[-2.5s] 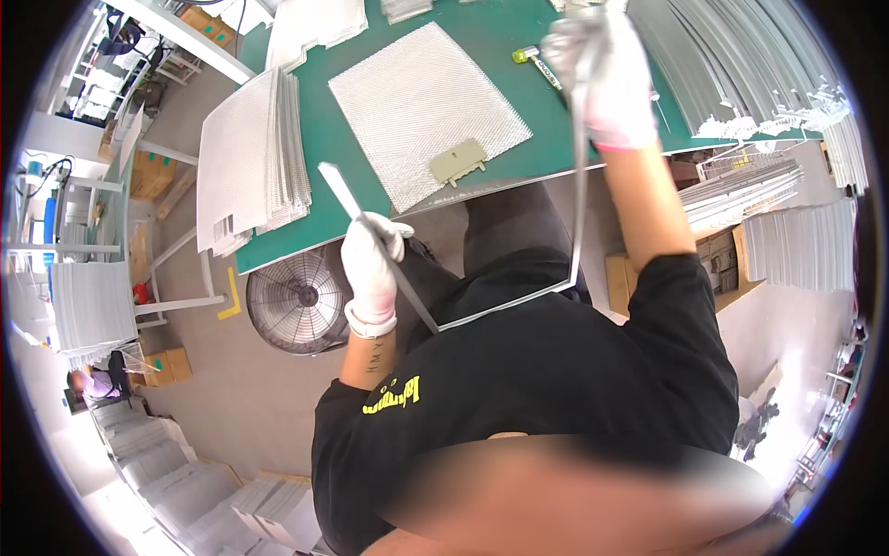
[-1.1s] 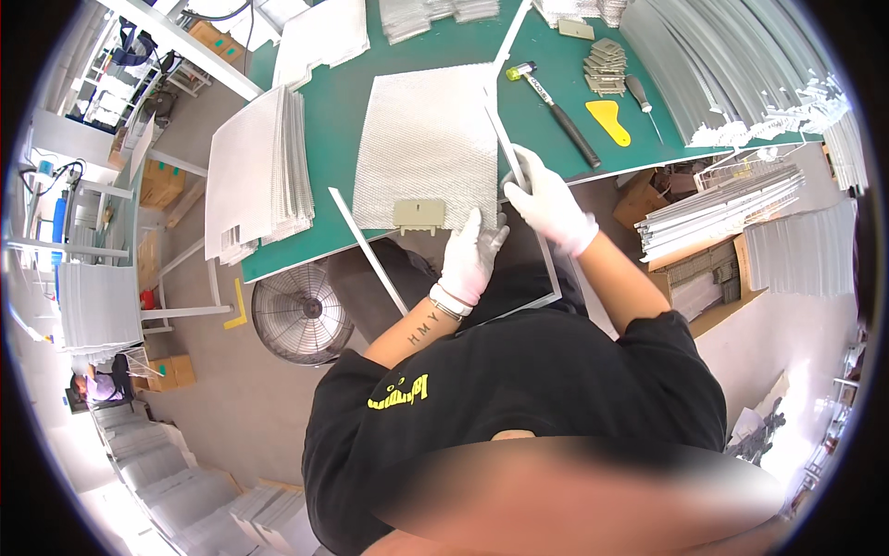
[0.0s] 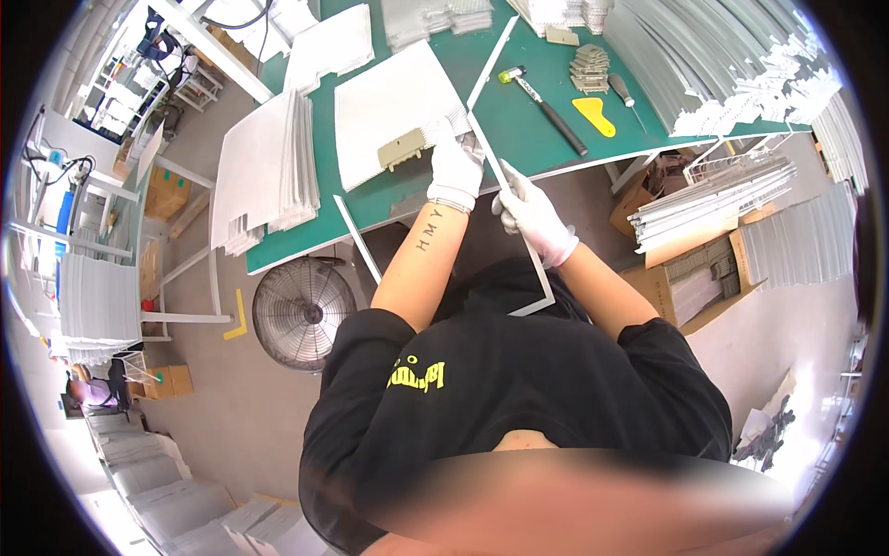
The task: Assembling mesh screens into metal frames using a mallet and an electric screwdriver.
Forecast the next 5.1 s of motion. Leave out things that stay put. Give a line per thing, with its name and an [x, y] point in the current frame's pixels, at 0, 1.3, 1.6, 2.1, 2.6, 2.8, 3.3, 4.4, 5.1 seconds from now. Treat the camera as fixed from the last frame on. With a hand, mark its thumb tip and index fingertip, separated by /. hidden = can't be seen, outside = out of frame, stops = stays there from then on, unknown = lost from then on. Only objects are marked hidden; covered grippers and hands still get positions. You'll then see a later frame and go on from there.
silver metal frame: [520, 311] [527, 290] [509, 282] [431, 271] [384, 178] [403, 158] [408, 155] [413, 150] [423, 164]
mesh screen with beige latch: [397, 111] [380, 90] [366, 64] [275, 84] outside outside outside outside [343, 19]
left hand: [446, 121]/[456, 115] [348, 181]/[338, 163] [338, 180]/[308, 152] [270, 247]/[260, 231] [242, 106]/[233, 86] [290, 84]/[286, 81] [302, 91]/[288, 118] [287, 93]/[279, 94] [333, 135]/[326, 124]
right hand: [501, 194]/[500, 166] [478, 107]/[482, 107] [490, 98]/[490, 96] [435, 121]/[421, 79] [446, 2]/outside [463, 10]/outside [459, 17]/outside [455, 20]/[469, 26] [468, 84]/[459, 68]

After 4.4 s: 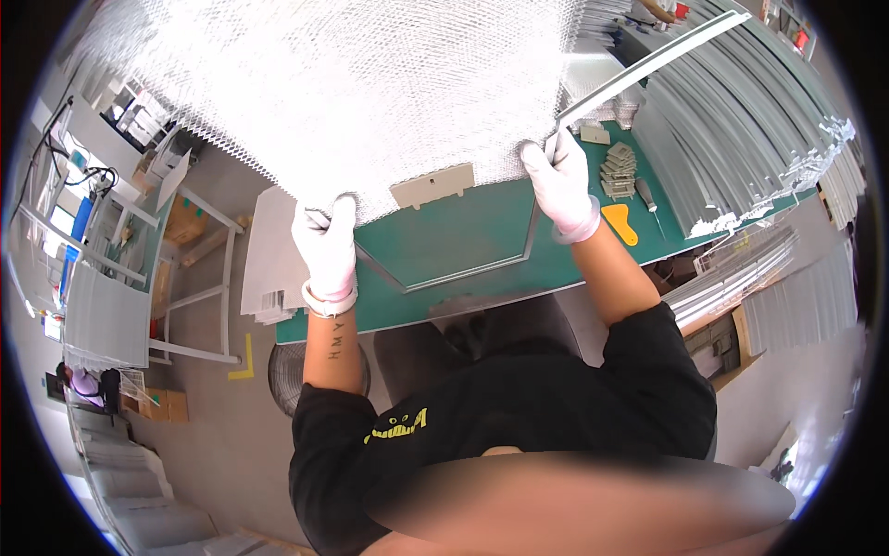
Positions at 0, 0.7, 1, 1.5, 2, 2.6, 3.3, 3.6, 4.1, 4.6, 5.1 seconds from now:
silver metal frame: [467, 274] [466, 274] [460, 273] [458, 269] [453, 267] [461, 258] [468, 261] [461, 269] [461, 267] [462, 268] [451, 258]
mesh screen with beige latch: [389, 83] [404, 119] [416, 142] [434, 176] [438, 210] [503, 337] [504, 348] [505, 356] [503, 349] [504, 350] [488, 334]
left hand: [345, 194]/[337, 193] [381, 233]/[374, 219] [354, 202]/[337, 215] [388, 244]/[385, 236] [333, 240]/[330, 218] [432, 328]/[442, 299] [455, 269]/[461, 263] [487, 266]/[490, 263] [413, 290]/[419, 286] [408, 298]/[414, 295] [407, 284]/[408, 276]
right hand: [515, 143]/[526, 148] [515, 200]/[506, 180] [520, 143]/[519, 128] [520, 191]/[517, 176] [538, 145]/[528, 135] [619, 313]/[617, 317] [625, 355]/[627, 331] [623, 361]/[627, 336] [614, 344]/[621, 325] [614, 340]/[624, 325] [612, 302]/[610, 297]

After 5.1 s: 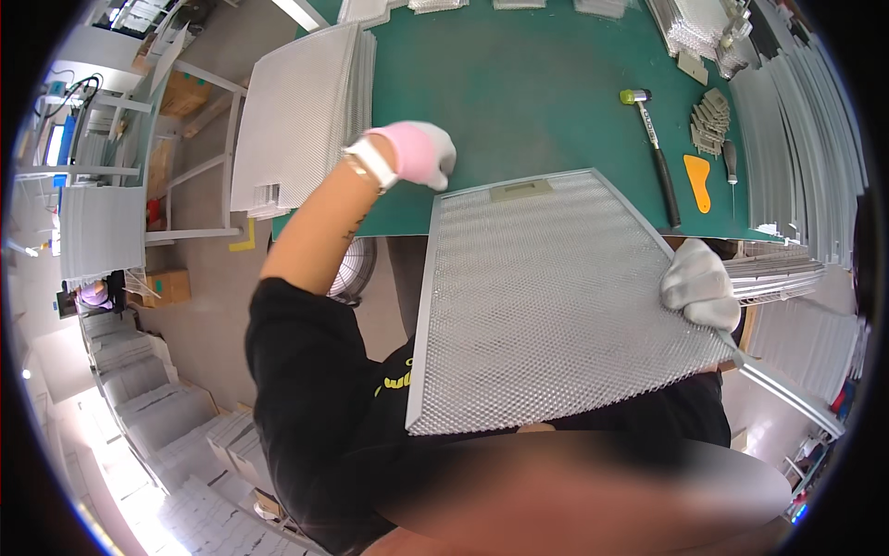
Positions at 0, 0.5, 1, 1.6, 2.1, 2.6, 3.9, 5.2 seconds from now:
silver metal frame: [517, 182] [525, 185] [528, 192] [523, 218] [505, 238] [493, 225] [512, 210] [365, 86]
mesh screen with beige latch: [545, 299] [525, 132] [539, 128] [535, 148] [511, 166] [498, 142] [518, 110] [481, 100]
mallet with yellow-green head and black handle: [657, 150] [657, 150] [657, 150] [657, 150] [657, 150] [657, 150] [657, 150] [751, 223]
left hand: [440, 182]/[440, 169] [384, 151]/[358, 123] [395, 141]/[391, 123] [409, 128]/[405, 126] [421, 119]/[288, 103] [379, 97]/[328, 71] [352, 75]/[315, 51] [676, 155]/[683, 78]
right hand: [696, 325]/[693, 311] [715, 113]/[693, 82] [686, 76]/[779, 54] [676, 93]/[636, 42] [593, 99]/[504, 50] [597, 87]/[501, 45] [707, 111]/[716, 76] [759, 271]/[779, 219]

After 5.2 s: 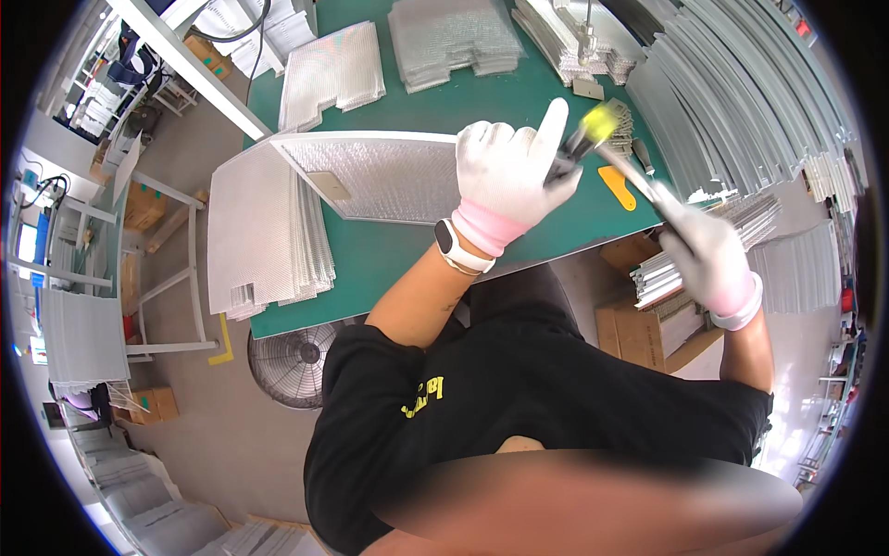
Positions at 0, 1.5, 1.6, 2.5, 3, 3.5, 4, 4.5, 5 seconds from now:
silver metal frame: [311, 183] [311, 183] [308, 188] [314, 176] [314, 177] [316, 175] [313, 192] [382, 165] [527, 242]
mesh screen with beige latch: [403, 177] [405, 174] [400, 178] [403, 171] [398, 177] [374, 201] [396, 185] [438, 238] [543, 297]
mallet with yellow-green head and black handle: [646, 188] [592, 204] stops
electric screwdriver with gray screw feeder: [583, 17] [639, 40] [571, 26] [539, 47] [528, 75] [556, 118] [559, 42] [549, 61] [554, 97]
left hand: [575, 167]/[555, 102] [562, 163]/[545, 173] [559, 164]/[546, 172] [561, 164]/[571, 147] [562, 169]/[559, 150] [544, 183]/[553, 170] [557, 193]/[543, 191] [432, 332]/[437, 316] [510, 251]/[496, 242]

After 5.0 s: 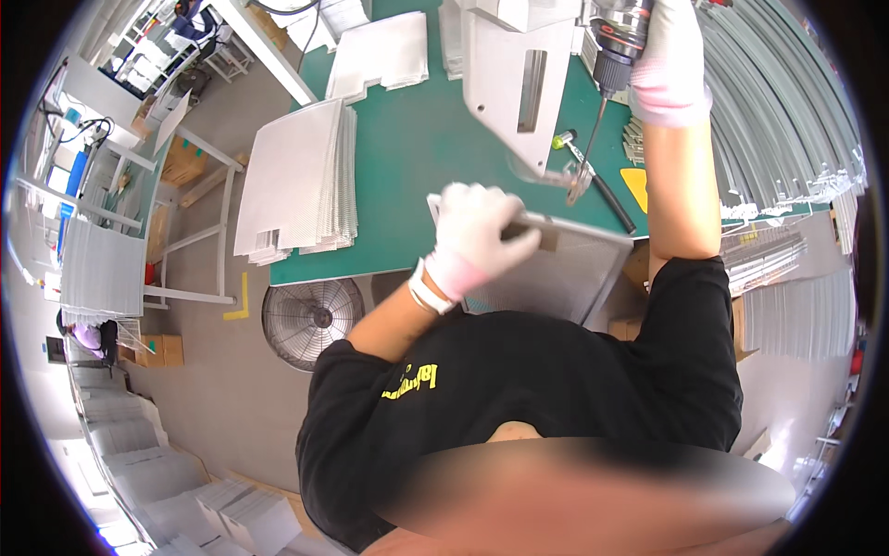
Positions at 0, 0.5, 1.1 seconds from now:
silver metal frame: [539, 220] [551, 261] [570, 282]
mesh screen with beige latch: [549, 275] [582, 294] [598, 313]
electric screwdriver with gray screw feeder: [556, 69] [545, 114] [557, 159]
left hand: [523, 227]/[510, 216] [549, 271]/[560, 233] [564, 289]/[568, 258]
right hand: outside outside [636, 68]/[579, 49]

